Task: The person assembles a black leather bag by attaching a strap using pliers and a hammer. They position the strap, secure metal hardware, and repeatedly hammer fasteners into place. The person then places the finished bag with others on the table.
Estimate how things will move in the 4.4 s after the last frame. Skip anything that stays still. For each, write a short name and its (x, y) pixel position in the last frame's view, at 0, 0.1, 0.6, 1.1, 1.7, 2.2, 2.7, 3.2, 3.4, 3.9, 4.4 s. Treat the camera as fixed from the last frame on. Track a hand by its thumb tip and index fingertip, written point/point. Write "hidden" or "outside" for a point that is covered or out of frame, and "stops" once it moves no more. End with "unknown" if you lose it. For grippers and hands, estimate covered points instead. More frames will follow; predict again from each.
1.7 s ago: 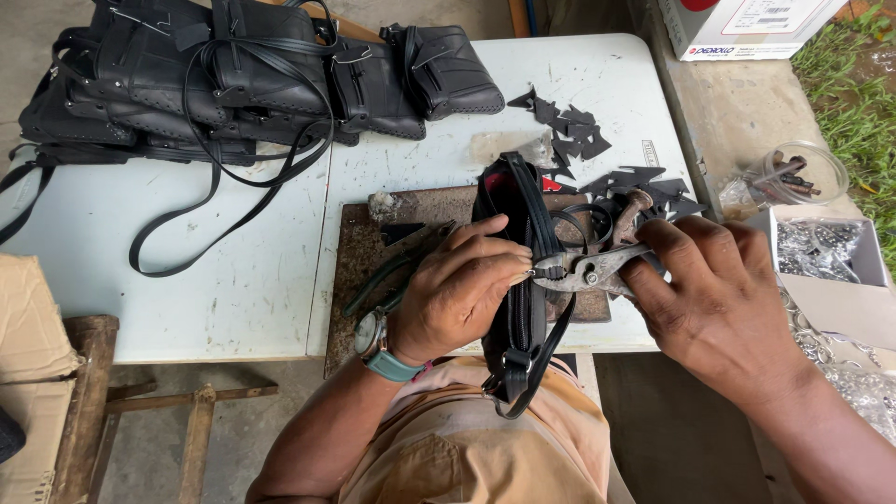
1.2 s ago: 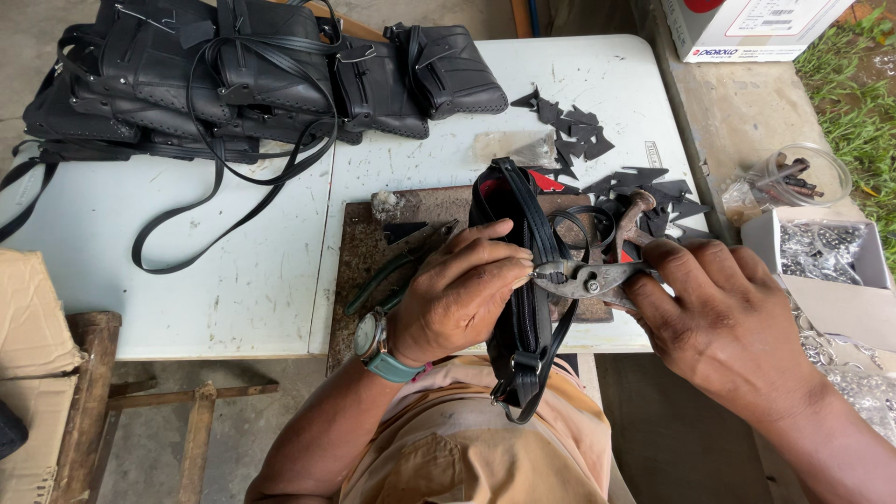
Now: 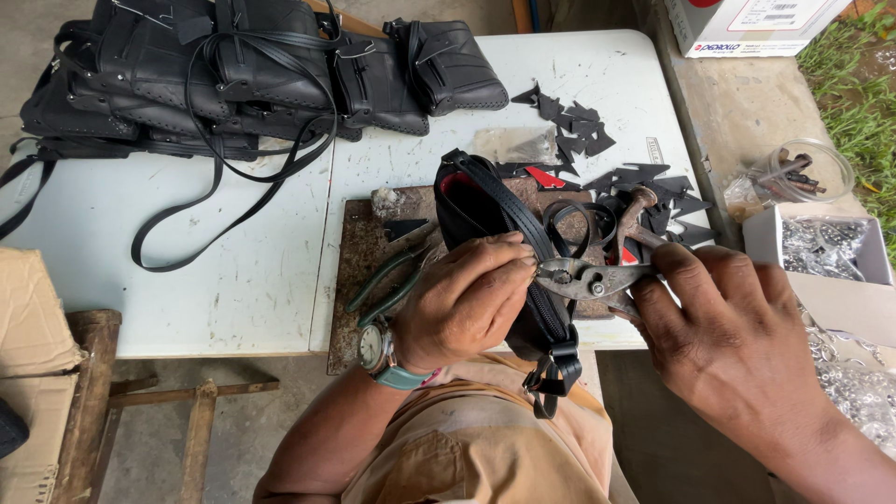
black leather shoulder bag: (511, 252) (512, 250) (509, 248) (507, 244) (508, 245) (490, 241) (483, 240) (513, 238) (509, 254) (510, 252) (509, 246)
steel slip-joint pliers: (613, 281) (612, 283) (612, 289) (631, 277) (607, 293) (657, 245) (657, 301) (669, 285) stops
left hand: (528, 279)/(526, 262) (526, 280)/(526, 264) (527, 282)/(527, 268) (518, 275)/(522, 262) (519, 279)/(523, 267) (492, 258)/(493, 248) (483, 252)/(484, 242) (533, 255)/(531, 240) (489, 223)/(475, 183) (509, 218)/(495, 170) (487, 212)/(478, 153)
right hand: (648, 316)/(654, 279) (655, 319)/(655, 284) (672, 340)/(657, 307) (661, 309)/(674, 284) (611, 330)/(644, 321) (647, 253)/(663, 265) (654, 313)/(666, 321) (575, 268)/(577, 231) (527, 269)/(543, 210) (556, 274)/(562, 227) (605, 225)/(597, 229)

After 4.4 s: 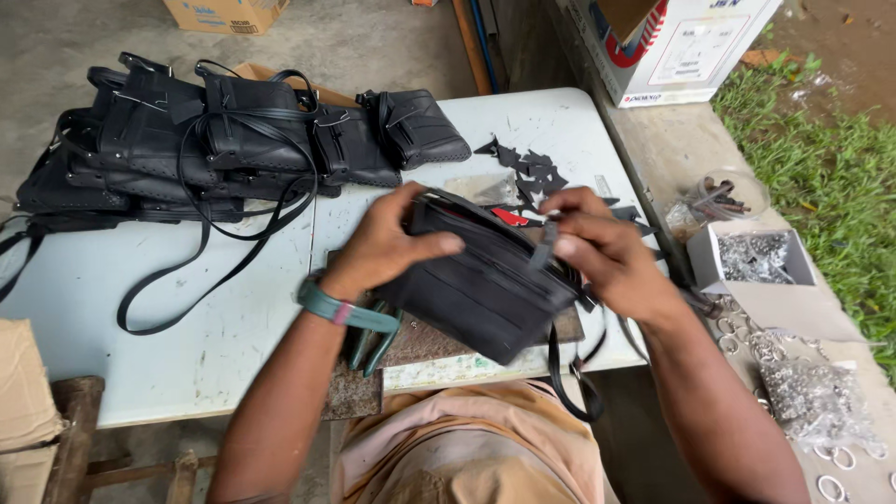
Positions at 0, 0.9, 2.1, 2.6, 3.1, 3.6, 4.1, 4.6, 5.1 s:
black leather shoulder bag: (479, 277) (316, 216) (310, 156) (399, 256) (325, 76) (315, 114) (321, 118) (311, 142) (311, 142)
black bag with stitched edging: (421, 129) (421, 129) (421, 129) (421, 129) (421, 129) (411, 130) (414, 146) (414, 158) (414, 158)
left hand: (456, 248)/(444, 199) (320, 191)/(320, 104) (240, 141)/(198, 108) (365, 227)/(368, 185) (299, 91)/(270, 98) (288, 99)/(250, 117) (296, 112)/(230, 122) (310, 273)/(304, 273) outside
right hand: (559, 251)/(554, 255) (721, 111)/(702, 40) unknown

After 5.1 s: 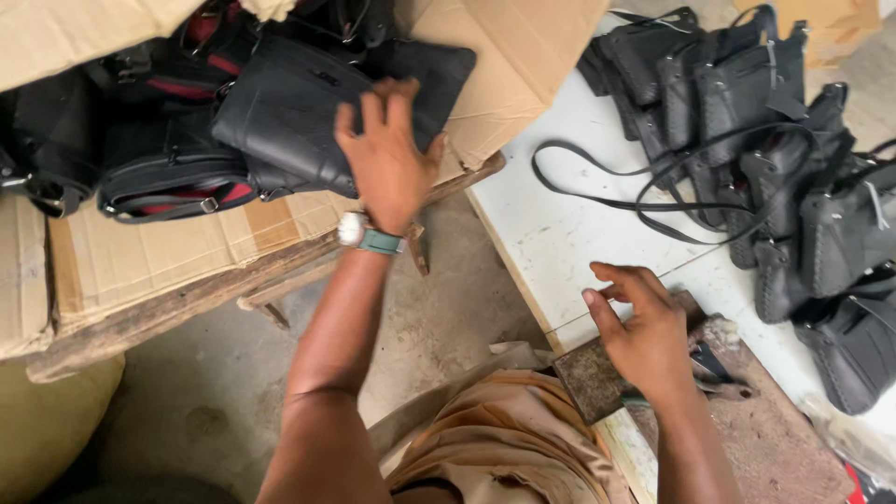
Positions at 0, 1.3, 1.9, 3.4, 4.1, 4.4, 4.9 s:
small black bag with textured panel: (294, 119) (349, 211) (354, 216) (576, 221) (584, 230) stops
black leather bag with red lining: (427, 84) (417, 99) (418, 99) outside outside outside outside
left hand: (446, 141)/(412, 84) (284, 184)/(279, 168) (278, 179)/(273, 165) (534, 213)/(521, 198) (780, 379)/(834, 305) (886, 454)/outside (849, 443)/(877, 423)
right hand: (590, 295)/(597, 267) (440, 151)/(455, 148) (433, 147)/(443, 144) (771, 381)/(822, 359) (798, 500)/(833, 491) outside outside

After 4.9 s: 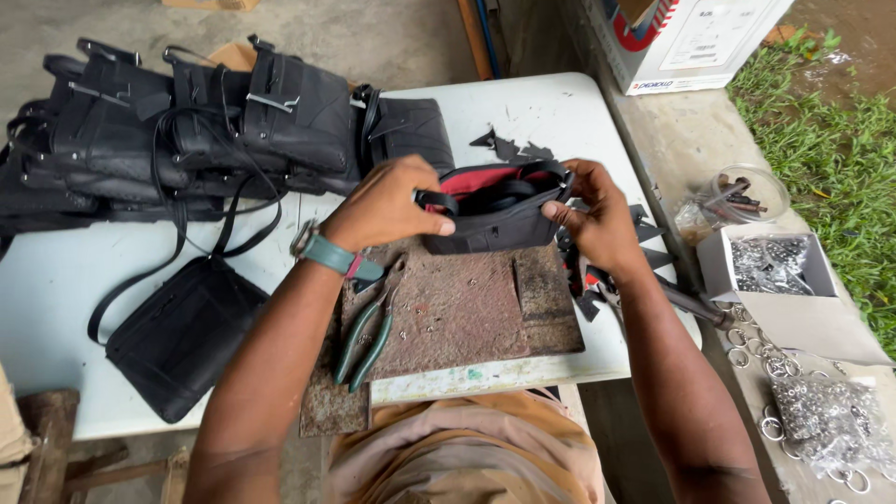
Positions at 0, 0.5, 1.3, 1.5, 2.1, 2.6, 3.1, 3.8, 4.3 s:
black leather bag with red lining: (496, 210) (478, 191) (521, 205) (523, 203) (522, 205) (494, 194) (491, 193) (492, 190) (495, 207)
left hand: (443, 227)/(435, 200) (423, 85)/(425, 76) (478, 223)/(474, 149) (483, 212)/(478, 151) (488, 212)/(479, 156) (457, 220)/(443, 163) (444, 215)/(411, 143) (547, 199)/(547, 184) (488, 163)/(487, 158)
right hand: (544, 209)/(562, 168) (531, 210)/(540, 172) (547, 183)/(535, 175) (770, 26)/(758, 46) (541, 168)/(540, 135) (646, 168)/(665, 94) (561, 205)/(571, 178) (547, 211)/(557, 189) (513, 202)/(539, 195)

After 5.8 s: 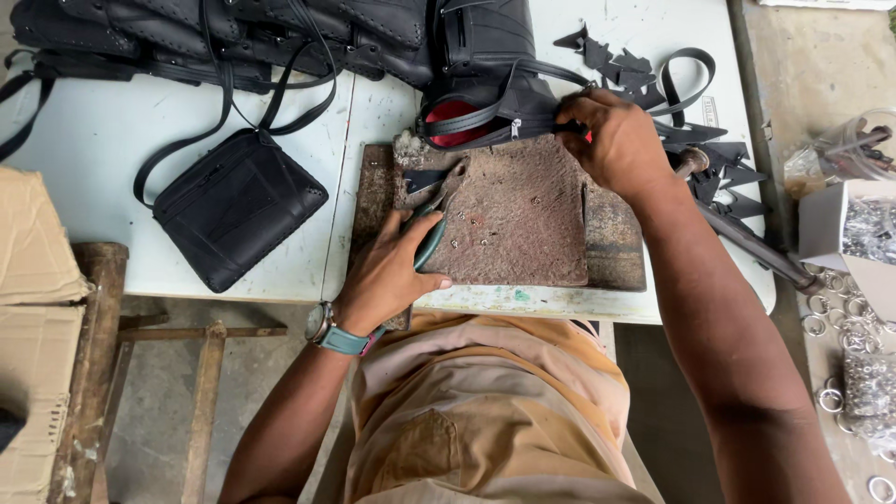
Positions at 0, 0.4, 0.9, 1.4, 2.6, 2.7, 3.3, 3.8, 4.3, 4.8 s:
green-handled pliers: (427, 221) (429, 207) (393, 173) stops
metal hammer: (731, 228) (731, 228) (731, 228) (731, 228) (731, 228) (731, 228) (731, 228) (716, 219) (753, 169) (779, 150)
black triangular leather piece: hidden hidden hidden (654, 133) (749, 201) (754, 201) (516, 227) stops
thin metal hole punch: (584, 207) (584, 207) (584, 207) (584, 207) (598, 227) (601, 228) (547, 125) (506, 215) (510, 218) (517, 223)
left hand: (447, 286)/(435, 209) (411, 253)/(411, 206) (387, 208)/(392, 191) (375, 194)/(371, 180) (598, 215)/(625, 198) (591, 207)/(616, 200) (542, 118)/(545, 115) (518, 237)/(511, 229) stops
right hand: (561, 141)/(562, 122) (565, 131)/(558, 118) (653, 154)/(644, 150) (649, 137)/(649, 124) (745, 224)/(760, 221) (747, 224)/(766, 223) (534, 262)/(532, 250) (678, 222)/(704, 196) (727, 188)/(732, 183) (744, 178)/(768, 167)

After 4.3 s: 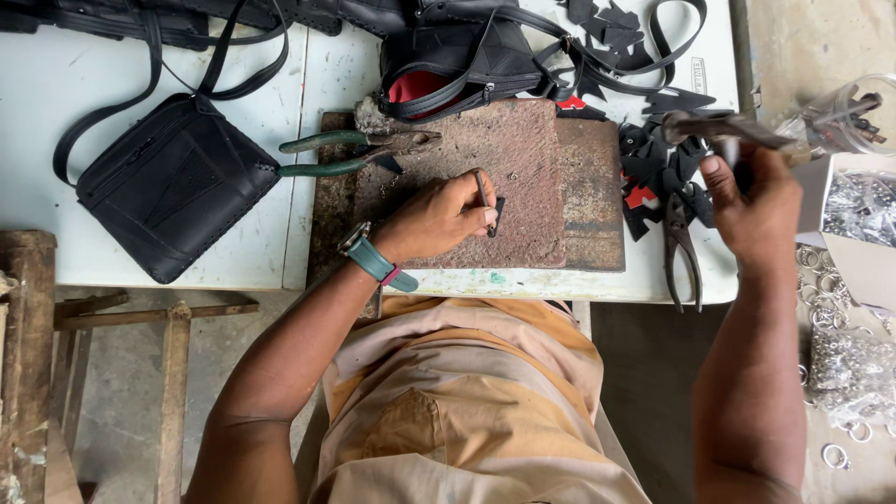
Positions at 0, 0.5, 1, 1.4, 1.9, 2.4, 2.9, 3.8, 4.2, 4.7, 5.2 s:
metal hammer: (742, 143) (781, 134) (597, 193) (754, 87) (809, 142) (741, 174) (681, 180) (694, 181) stops
thin metal hole punch: (484, 195) (492, 201) (497, 209) (494, 212) (486, 185) (542, 148) (499, 149) (417, 150) (394, 191) hidden hidden
left hand: (492, 215)/(485, 209) (496, 219)/(491, 208) (499, 226)/(496, 218) (498, 231)/(492, 223) (502, 191)/(481, 194) (557, 162)/(544, 154) (626, 169)/(618, 170) (443, 148)/(440, 137) (413, 194)/(409, 187) (406, 219)/(404, 208) (354, 203)/(349, 195)
right hand: (711, 160)/(717, 153) (736, 158)/(761, 144) (567, 188)/(584, 160) (695, 108)/(699, 112) (769, 152)/(794, 137) (733, 171)/(745, 151) (681, 155)/(695, 143) (696, 159)/(714, 147) (656, 242)/(674, 229) (654, 281)/(680, 256) (636, 300)/(670, 276)

